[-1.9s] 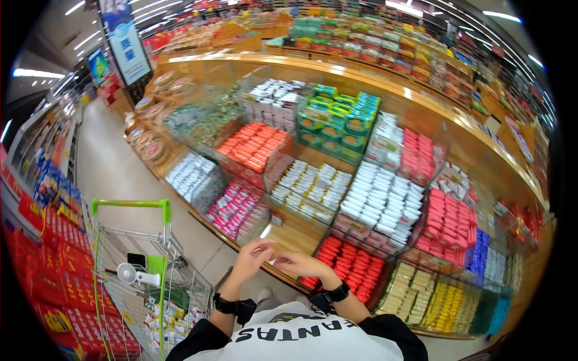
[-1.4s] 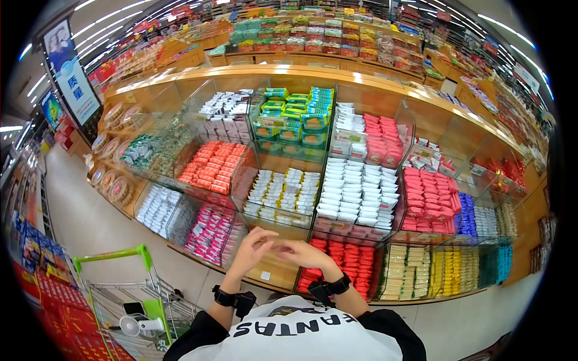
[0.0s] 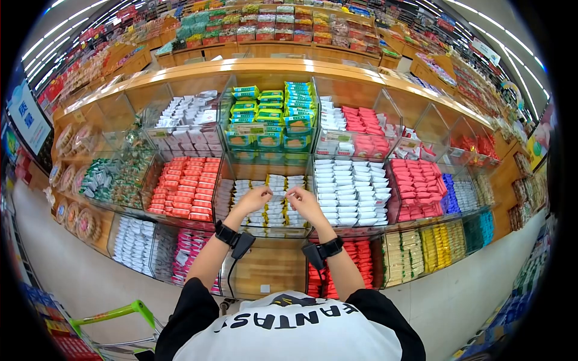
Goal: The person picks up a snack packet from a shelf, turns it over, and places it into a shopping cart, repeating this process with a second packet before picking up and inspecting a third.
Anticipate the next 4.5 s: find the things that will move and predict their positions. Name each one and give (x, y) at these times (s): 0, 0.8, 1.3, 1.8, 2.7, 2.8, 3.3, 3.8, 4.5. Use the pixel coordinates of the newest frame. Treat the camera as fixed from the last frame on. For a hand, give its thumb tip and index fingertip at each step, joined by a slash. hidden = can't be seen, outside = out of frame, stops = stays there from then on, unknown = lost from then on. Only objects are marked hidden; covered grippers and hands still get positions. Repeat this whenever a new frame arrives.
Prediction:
white and yellow snack packet: hidden (279, 192) (279, 194) (277, 191) (276, 213) (276, 220) (287, 250) (297, 258) (289, 296)
left hand: (270, 192)/(271, 191) (275, 196)/(276, 195) (274, 204)/(277, 200) (272, 199)/(278, 198) (263, 213)/(269, 213) (262, 220)/(269, 219) (275, 248)/(278, 231) (292, 270)/(287, 245) (280, 296)/(271, 280)
right hand: (288, 194)/(287, 193) (281, 206)/(282, 204) (283, 206)/(283, 205) (282, 207)/(283, 204) (279, 215)/(280, 202) (280, 223)/(280, 210) (290, 255)/(287, 241) (303, 265)/(299, 245) (298, 298)/(289, 293)

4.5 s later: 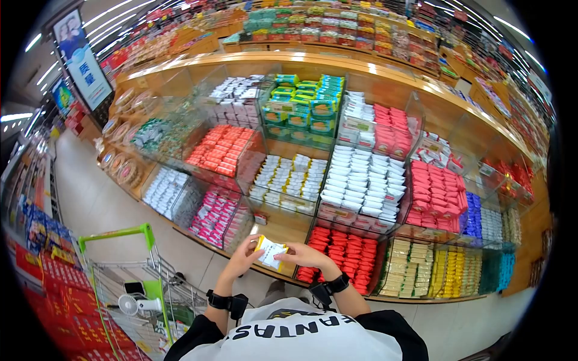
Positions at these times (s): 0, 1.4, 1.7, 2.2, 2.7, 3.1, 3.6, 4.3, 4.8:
white and yellow snack packet: (271, 253) (192, 288) (166, 300) (140, 321) (135, 340) (135, 349) (149, 356) (165, 354) (164, 352)
left hand: (263, 249)/(261, 233) (182, 283)/(182, 271) (159, 297)/(155, 283) (138, 322)/(130, 309) (130, 342)/(120, 335) (133, 354)/(127, 355) outside (167, 360)/(167, 360) (168, 359)/(168, 359)
right hand: (276, 255)/(273, 251) (194, 292)/(201, 286) (169, 306)/(172, 298) (144, 324)/(142, 317) (136, 338)/(139, 335) (130, 345)/(133, 339) (146, 351)/(139, 345) (162, 352)/(158, 351) (159, 352)/(156, 349)

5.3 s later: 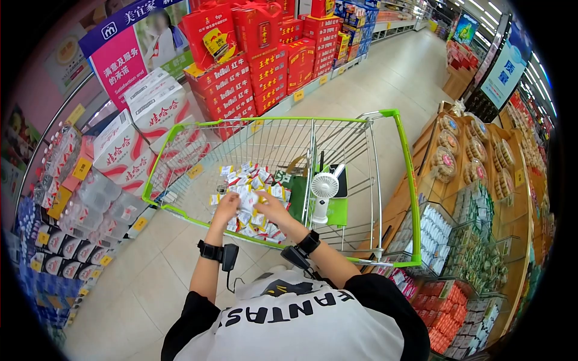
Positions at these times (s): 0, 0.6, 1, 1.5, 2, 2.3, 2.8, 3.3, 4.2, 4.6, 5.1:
left hand: (239, 198)/(239, 194) (232, 206)/(235, 204) (233, 205)/(238, 203) (249, 205)/(254, 198) (260, 213)/(267, 202) (269, 222)/(279, 210) (281, 239)/(293, 230) (317, 289)/(333, 286) outside outside outside
right hand: (252, 205)/(256, 191) (259, 210)/(255, 204) (255, 214)/(250, 207) (256, 212)/(258, 202) (267, 216)/(270, 200) (274, 226)/(281, 207) (283, 243)/(293, 224) (316, 291)/(332, 274) outside/(333, 358) outside outside

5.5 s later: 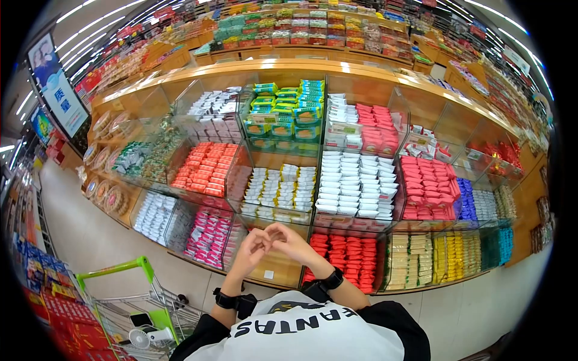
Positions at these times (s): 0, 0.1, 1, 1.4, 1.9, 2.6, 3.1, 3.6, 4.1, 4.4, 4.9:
white and yellow snack packet: hidden hidden hidden hidden (288, 171) (288, 171) (290, 173) (288, 172) (282, 179) (275, 184) (278, 214)
left hand: (265, 248)/(267, 237) (263, 241)/(266, 231) (253, 186)/(258, 182) (273, 171)/(277, 170) (275, 166)/(277, 166) (284, 175)/(290, 174) (284, 185)/(290, 182) (283, 185)/(289, 181) (272, 189)/(282, 183) (267, 195)/(276, 189) (267, 222)/(277, 217)
right hand: (272, 241)/(265, 231) (277, 234)/(271, 223) (302, 184)/(299, 176) (290, 175)/(289, 170) (287, 183)/(288, 179) (290, 185)/(290, 182) (291, 186)/(291, 183) (290, 189)/(293, 184) (288, 186)/(298, 178) (280, 191)/(286, 183) (281, 224)/(283, 210)

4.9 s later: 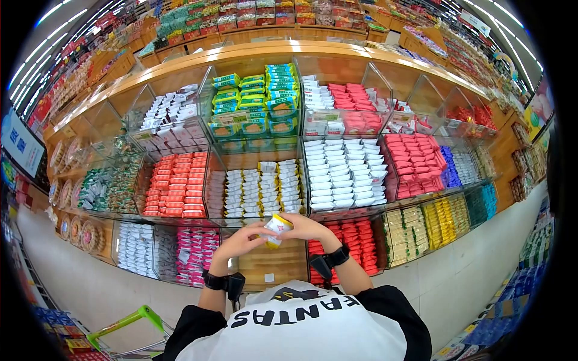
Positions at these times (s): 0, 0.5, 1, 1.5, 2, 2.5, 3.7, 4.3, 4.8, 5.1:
white and yellow snack packet: (276, 229) (279, 245) (283, 248) (276, 251) (232, 260) (229, 282) (232, 353) outside outside outside
left hand: (265, 239)/(275, 231) (270, 249)/(268, 222) (268, 243)/(275, 235) (263, 246)/(271, 241) (227, 258)/(230, 249) (217, 280)/(223, 272) (224, 350)/(223, 342) outside outside outside
right hand: (280, 236)/(276, 218) (283, 250)/(279, 232) (286, 253)/(285, 234) (279, 258)/(279, 236) (238, 253)/(235, 247) (231, 276)/(227, 268) (226, 340)/(222, 337) outside outside outside

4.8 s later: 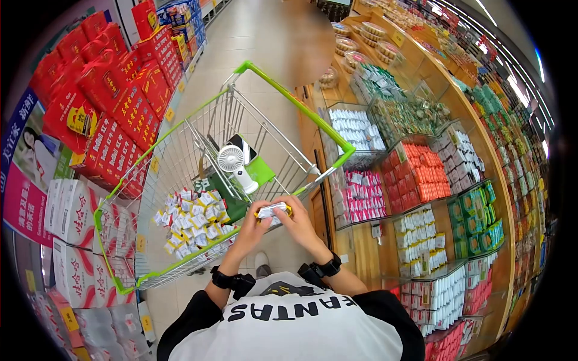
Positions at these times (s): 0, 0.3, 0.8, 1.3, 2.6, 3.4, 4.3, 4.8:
white and yellow snack packet: (273, 212) (243, 205) (188, 214) (179, 227) (188, 230) hidden hidden hidden
left hand: (270, 215)/(269, 203) (241, 212)/(239, 197) (187, 217)/(186, 208) (167, 229)/(174, 223) (187, 235)/(177, 231) (166, 229)/(149, 229) (177, 230)/(177, 222) (185, 226)/(184, 215)
right hand: (276, 209)/(277, 200) (245, 204)/(247, 194) (192, 221)/(189, 201) (183, 232)/(177, 211) (193, 230)/(185, 213) (184, 220)/(171, 203) (186, 228)/(177, 221) (192, 224)/(178, 209)

